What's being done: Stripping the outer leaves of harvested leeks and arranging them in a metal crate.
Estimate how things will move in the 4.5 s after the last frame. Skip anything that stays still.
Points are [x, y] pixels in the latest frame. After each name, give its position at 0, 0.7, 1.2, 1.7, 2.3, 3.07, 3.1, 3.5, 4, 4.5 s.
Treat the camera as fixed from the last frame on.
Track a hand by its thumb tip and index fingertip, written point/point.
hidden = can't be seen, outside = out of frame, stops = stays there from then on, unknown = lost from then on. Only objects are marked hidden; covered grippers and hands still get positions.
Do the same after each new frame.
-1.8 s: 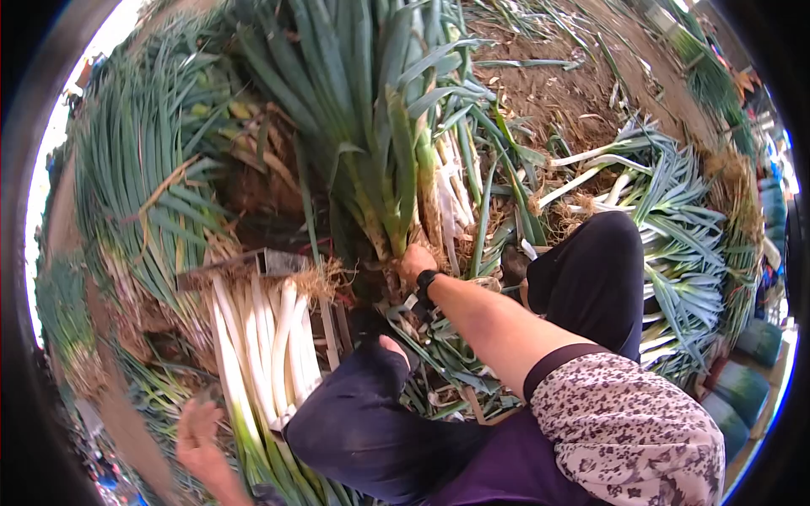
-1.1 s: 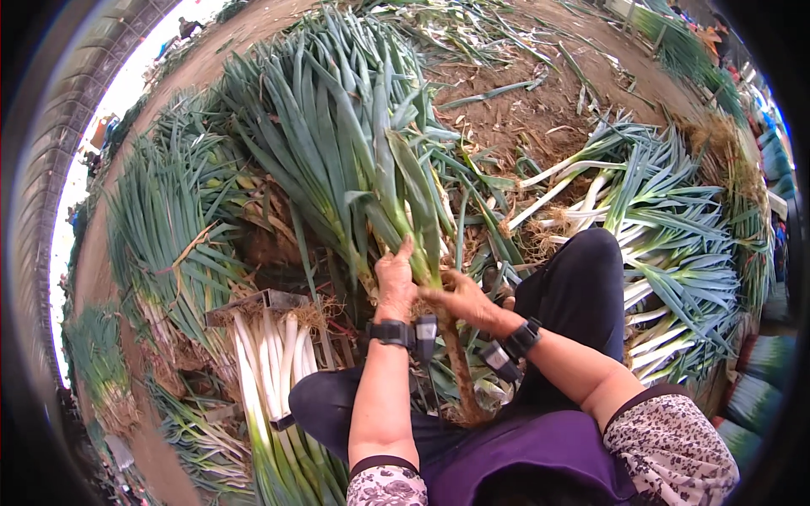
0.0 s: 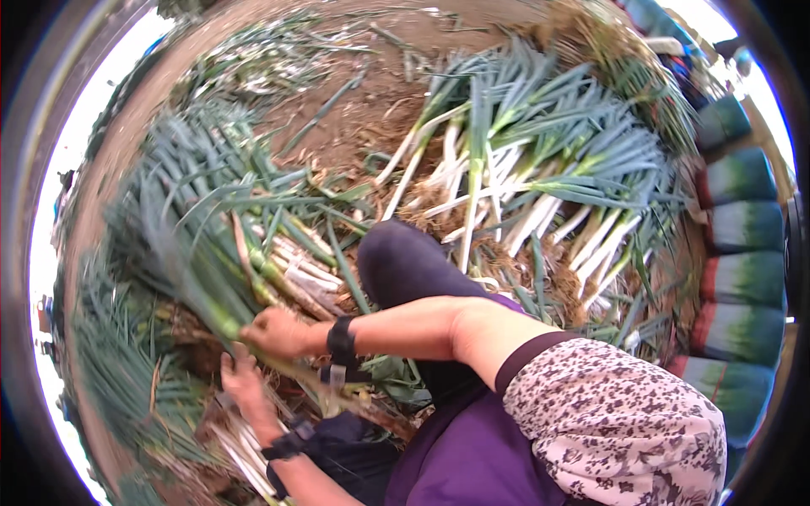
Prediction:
thick leek with dirty outer leaves: [234, 331] [236, 324] [250, 292] [261, 281] [248, 258] [260, 262] [260, 262] [265, 269] [255, 277] [259, 279]
left hand: [238, 346]/[241, 351] [213, 322]/[231, 307] [248, 296]/[262, 280] [283, 292]/[280, 288] [279, 331]/[271, 323] [315, 308]/[316, 306] [317, 308]/[318, 305] [301, 315]/[303, 304] [334, 347]/[333, 357] [306, 323]/[297, 330]
right hand: [243, 329]/[260, 337] [268, 303]/[291, 308] [221, 274]/[233, 272] [239, 277]/[242, 268] [224, 251]/[225, 244] [231, 223]/[227, 248] [232, 222]/[228, 248] [229, 228]/[223, 251] [216, 272]/[215, 272] [238, 292]/[228, 268]

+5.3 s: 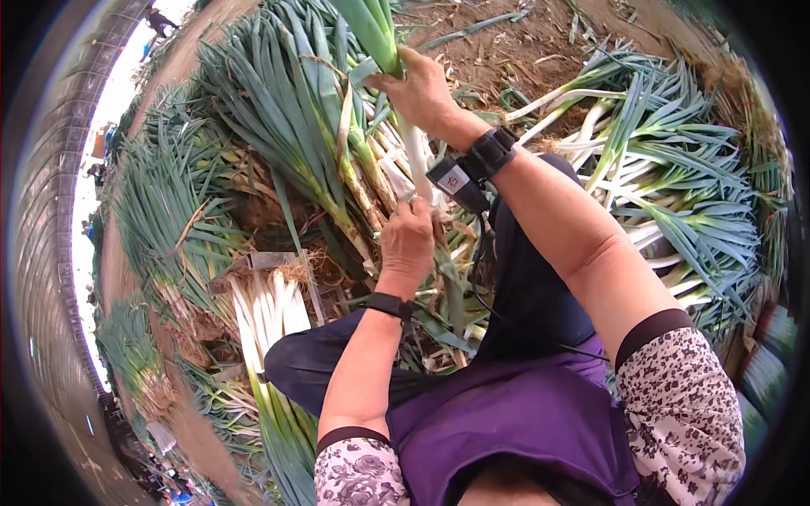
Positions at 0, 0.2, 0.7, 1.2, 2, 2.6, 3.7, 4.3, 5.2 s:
thick leek with dirty outer leaves: [399, 82] [437, 78] [438, 87] [481, 70] [501, 90] [514, 82] [473, 70] [252, 134] [350, 224]
left hand: [431, 216]/[419, 205] [434, 246]/[437, 238] [442, 196]/[418, 174] [433, 298]/[434, 297] [498, 298]/[474, 297] [398, 344]/[384, 334] [383, 245]/[350, 214] [263, 106]/[280, 114] [336, 185]/[367, 218]
right hand: [368, 82]/[387, 65] [414, 53]/[423, 50] [425, 28]/[417, 46] [465, 11]/[445, 22] [505, 31]/[501, 40] [507, 48]/[502, 52] [479, 29]/[470, 43] [398, 161]/[397, 128] [570, 220]/[574, 223]

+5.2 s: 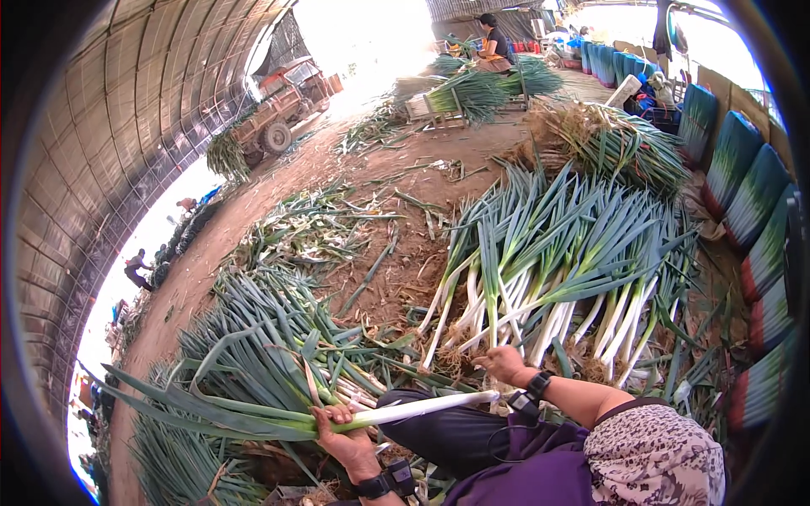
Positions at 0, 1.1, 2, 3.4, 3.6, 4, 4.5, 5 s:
thick leek with dirty outer leaves: [323, 425] [361, 413] [359, 416] [338, 435] [353, 434] [372, 426] [387, 421] [407, 414]
left hand: [309, 409]/[330, 420] [318, 409]/[332, 412] [338, 406]/[338, 405] [289, 428]/[310, 438] [300, 423]/[316, 431] [301, 433]/[308, 432] [318, 432]/[322, 434] [344, 422]/[346, 430]
right hand: [473, 366]/[479, 365] [443, 400]/[441, 383] [470, 376]/[470, 378] [475, 349]/[470, 349] [570, 336]/[569, 329] [486, 399]/[480, 386] [460, 422]/[461, 417] [512, 378]/[516, 381]

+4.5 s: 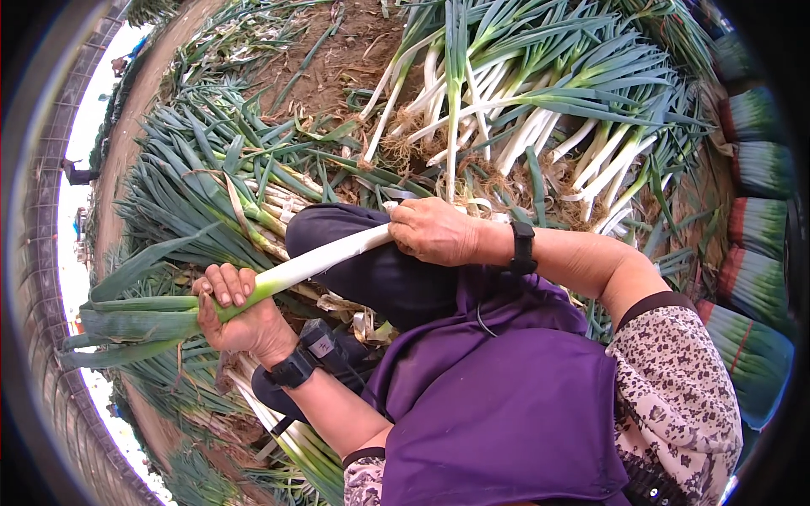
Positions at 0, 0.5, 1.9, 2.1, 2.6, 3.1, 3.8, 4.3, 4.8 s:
thick leek with dirty outer leaves: [251, 292] [287, 269] [645, 129] [616, 114] [605, 111] stops
slender peeled leek: [516, 99] [516, 99] [516, 99] [516, 99] [536, 86] [474, 65] stops
long peeled leek with bushy roots: [540, 111] [540, 111] [540, 111] [540, 111] [540, 111] [540, 111] [582, 94] [544, 78] [540, 83]
left hand: [202, 296]/[209, 296] [229, 272]/[236, 282] [365, 184]/[322, 154] [342, 203]/[320, 193] [355, 182]/[344, 184] [365, 171]/[355, 174] [344, 189]/[339, 192] [336, 214]/[327, 205] [402, 197]/[399, 177]
right hand: [403, 244]/[404, 236] [475, 184]/[480, 189] [579, 211]/[581, 212] [567, 172]/[574, 170] [534, 83]/[538, 84] [470, 134]/[471, 134] [511, 137]/[513, 144] [487, 131]/[486, 133] [432, 169]/[430, 177]

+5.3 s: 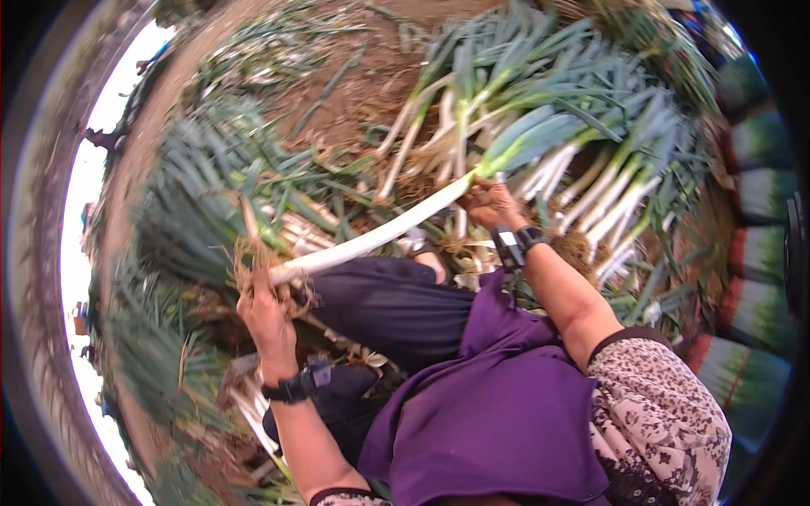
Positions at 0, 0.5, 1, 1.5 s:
long peeled leek with bushy roots: [478, 175] [394, 138] [172, 327] [197, 426]
left hand: [262, 259]/[279, 265] [201, 327]/[191, 330] [131, 309]/[139, 292] [168, 421]/[165, 399]
right hand: [476, 175]/[467, 175] [392, 125]/[408, 109] [306, 262]/[289, 248] [431, 210]/[406, 183]

